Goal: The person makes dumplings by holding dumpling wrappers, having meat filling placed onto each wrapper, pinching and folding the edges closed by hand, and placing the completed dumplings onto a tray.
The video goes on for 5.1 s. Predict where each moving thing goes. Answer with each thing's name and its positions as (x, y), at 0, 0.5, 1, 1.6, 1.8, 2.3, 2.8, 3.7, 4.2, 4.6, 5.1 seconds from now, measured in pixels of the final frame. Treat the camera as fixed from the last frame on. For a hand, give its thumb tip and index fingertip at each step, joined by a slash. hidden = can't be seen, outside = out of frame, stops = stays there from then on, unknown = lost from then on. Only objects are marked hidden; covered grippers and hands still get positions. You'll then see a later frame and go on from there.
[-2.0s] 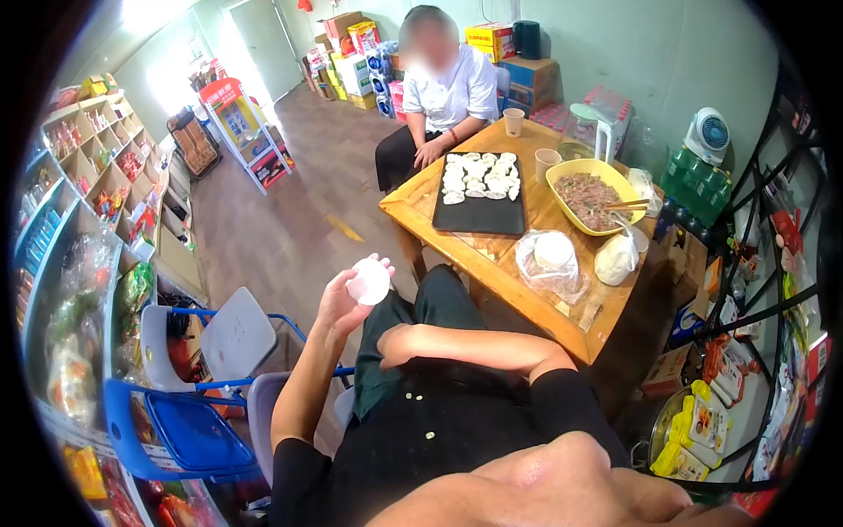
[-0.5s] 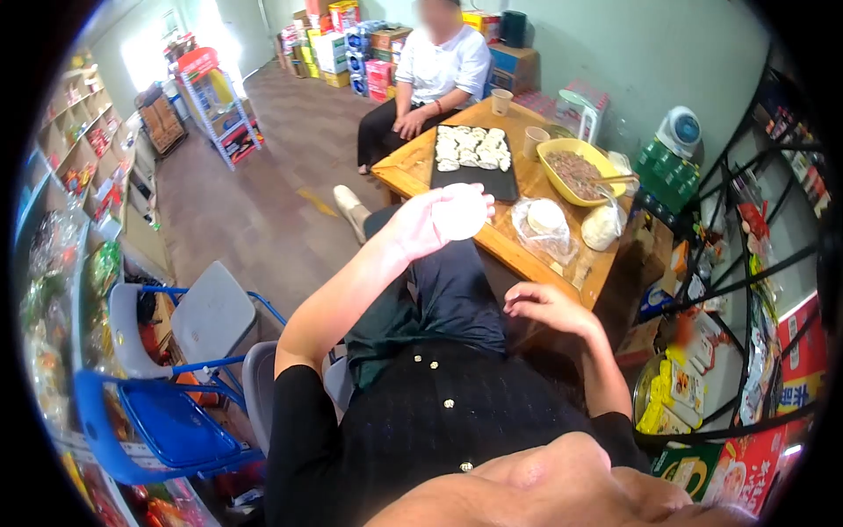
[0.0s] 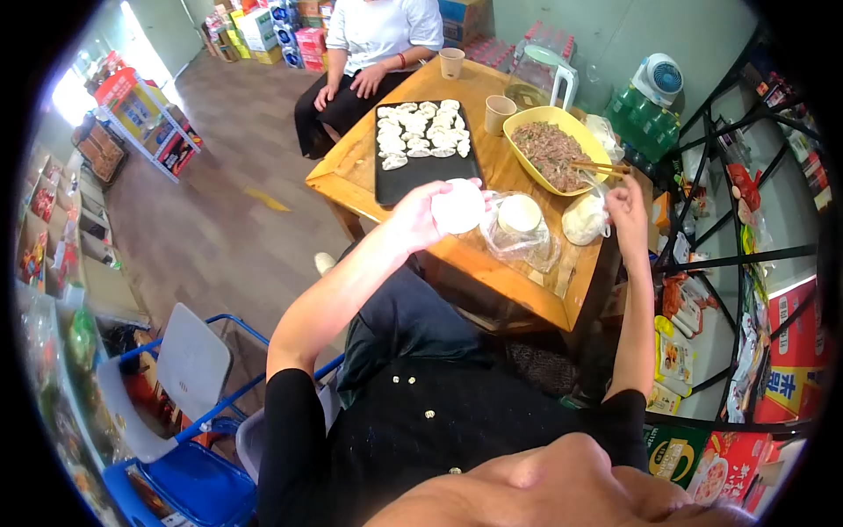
round white dumpling wrapper: (457, 207) (494, 165) (509, 182) (501, 187) (493, 186) (475, 200) (464, 208) (498, 182) (489, 189) (477, 191) (479, 212)
pair of wooden chopsticks: (599, 167) (601, 165) (623, 157) (589, 131) (591, 140) (579, 149) (573, 151) (569, 188) (557, 183) (548, 181) (540, 177)
left hand: (451, 184)/(481, 184) (484, 146)/(513, 152) (502, 163)/(528, 171) (491, 169)/(516, 176) (484, 171)/(508, 176) (463, 188)/(487, 190) (449, 192)/(476, 199) (471, 148)/(511, 169) (462, 158)/(501, 177) (457, 159)/(495, 176) (459, 178)/(498, 195)
right hand: (609, 195)/(622, 176) (612, 169)/(612, 170) (626, 148)/(630, 138) (592, 126)/(593, 122) (594, 135)/(594, 132) (584, 144)/(581, 142) (573, 148)/(571, 147) (599, 189)/(591, 182) (586, 186)/(586, 170) (574, 186)/(574, 166) (565, 182)/(565, 167)

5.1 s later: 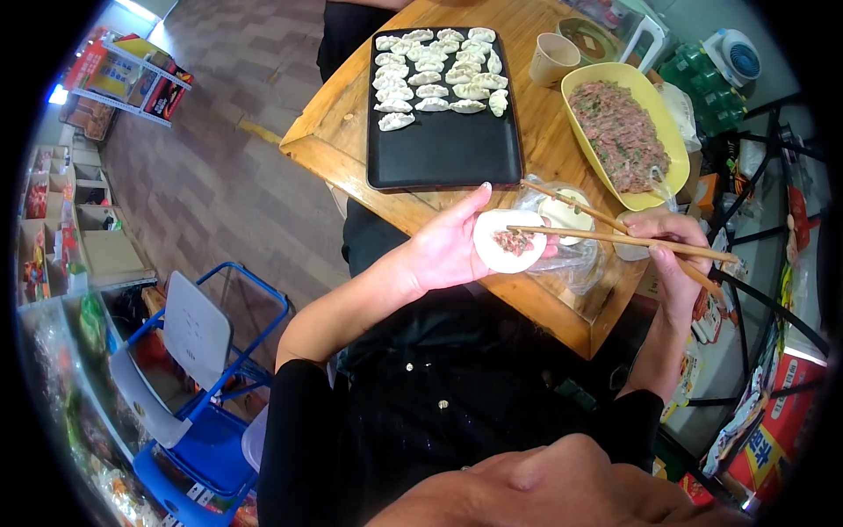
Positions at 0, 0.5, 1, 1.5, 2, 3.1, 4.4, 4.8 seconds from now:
round white dumpling wrapper: (510, 241) (508, 233) (511, 233) (513, 234) hidden hidden (493, 299) (453, 323)
pair of wooden chopsticks: (619, 237) (676, 165) (657, 157) (654, 154) (662, 162) (640, 252) (667, 179) (667, 179)
right hand: (651, 252)/(657, 223) (695, 159)/(688, 149) (667, 149)/(665, 139) (666, 148)/(660, 139) (679, 160)/(673, 148) (678, 267)/(670, 249) (554, 265)/(483, 260) (484, 292)/(415, 290)

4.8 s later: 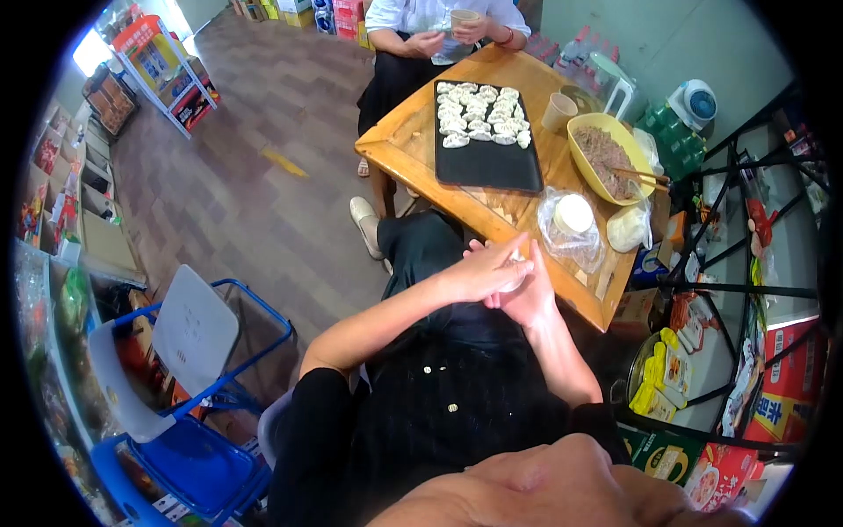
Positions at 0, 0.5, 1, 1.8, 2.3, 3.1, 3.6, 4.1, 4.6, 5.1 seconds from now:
round white dumpling wrapper: (518, 262) (522, 253) (513, 241) (563, 206) (562, 202) (555, 211) (561, 202) (561, 209) (569, 210) (569, 211)
left hand: (528, 266)/(521, 239) (484, 271)/(493, 238) (494, 274)/(511, 262) (563, 235)/(568, 215) (552, 237)/(569, 223) (543, 236)/(561, 224) (546, 214)/(550, 203) (554, 227)/(562, 210) (572, 116)/(567, 109) (557, 116)/(553, 115)
right hand: (538, 239)/(488, 239) (562, 230)/(509, 220) (543, 214)/(501, 212) (580, 193)/(549, 188) (591, 189)/(557, 176) (573, 196)/(551, 189) (579, 197)/(552, 185) (574, 200)/(550, 188) (588, 195)/(550, 190) (582, 199)/(554, 191)

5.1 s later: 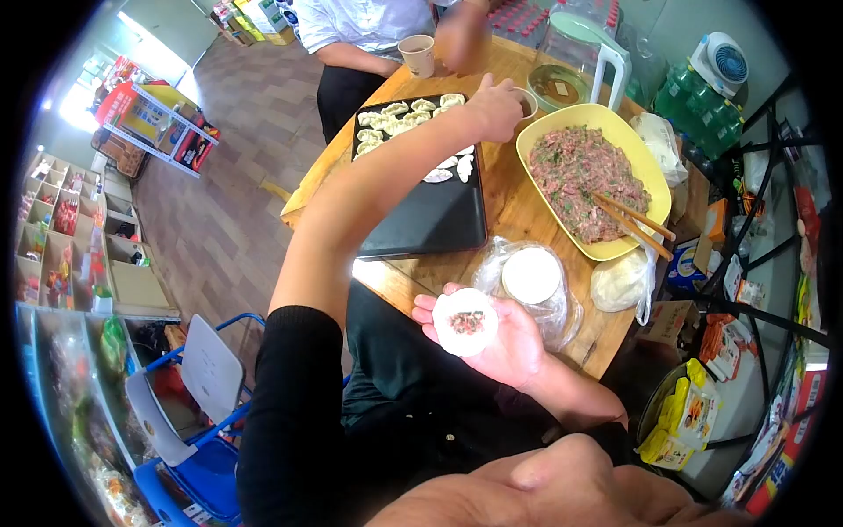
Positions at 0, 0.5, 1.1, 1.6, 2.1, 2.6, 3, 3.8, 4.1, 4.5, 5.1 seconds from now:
round white dumpling wrapper: (465, 321) (477, 306) (473, 303) (476, 293) (477, 291) (476, 289) (480, 292) (485, 295) (482, 297) stops
left hand: (509, 125)/(507, 122) (514, 116)/(508, 108) (457, 310)/(472, 278) (439, 326)/(449, 289) (468, 356)/(483, 315) (493, 368)/(501, 308) (506, 347)/(503, 290) (478, 342)/(496, 332) (468, 325)/(488, 327) (470, 323)/(489, 327) (446, 308)/(462, 302)
right hand: (493, 298)/(445, 290) (517, 277)/(463, 266) (517, 268)/(463, 268) (519, 259)/(464, 258) (520, 257)/(463, 257) (525, 261)/(470, 256) (522, 261)/(468, 254) (533, 256)/(477, 256) (524, 261)/(476, 260) (522, 261)/(475, 261) (508, 263)/(470, 259)

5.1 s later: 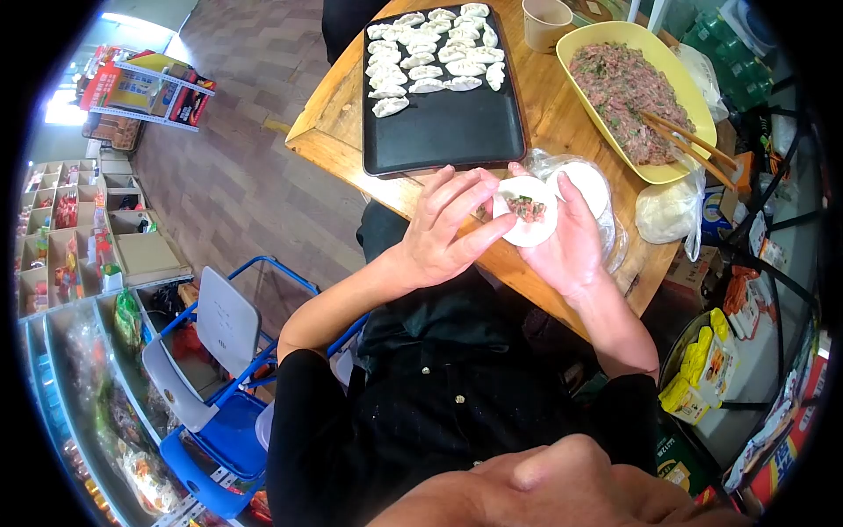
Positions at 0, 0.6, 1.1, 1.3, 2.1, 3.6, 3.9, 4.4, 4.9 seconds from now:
round white dumpling wrapper: (526, 211) (527, 207) (525, 206) (526, 212) (521, 212) (505, 208) (508, 206) stops
left hand: (488, 227)/(510, 217) (513, 240)/(526, 233) (512, 201)/(507, 192) (514, 207)/(507, 196) (504, 207)/(499, 194) (490, 213)/(479, 180) (439, 162)/(426, 126) (507, 206)/(504, 192) (489, 210)/(482, 184)
right hand: (560, 175)/(516, 167) (557, 178)/(508, 165) (534, 215)/(515, 164) (529, 224)/(513, 169) (521, 223)/(516, 171) (522, 210)/(508, 194) (525, 206)/(511, 193) stops

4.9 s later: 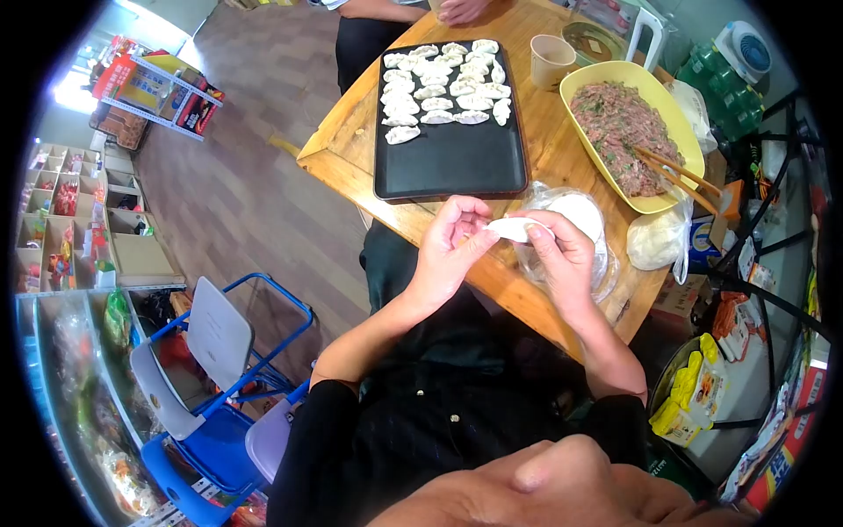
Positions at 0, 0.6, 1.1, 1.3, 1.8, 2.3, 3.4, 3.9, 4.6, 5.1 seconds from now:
round white dumpling wrapper: (514, 229) (503, 234) (504, 252) (503, 250) (483, 239) (480, 239) (484, 248) (479, 250) stops
left hand: (494, 235)/(488, 211) (498, 253)/(476, 196) (503, 263)/(509, 229) (499, 259)/(501, 226) (475, 245)/(472, 221) (480, 247)/(481, 226) (493, 255)/(494, 246) stops
right hand: (528, 229)/(517, 218) (517, 236)/(511, 224) (506, 264)/(508, 242) (502, 263)/(506, 237) (515, 249)/(521, 218) (512, 256)/(520, 219) (509, 254)/(528, 216) (503, 257)/(518, 220) (505, 256)/(525, 214) (501, 262)/(524, 223)

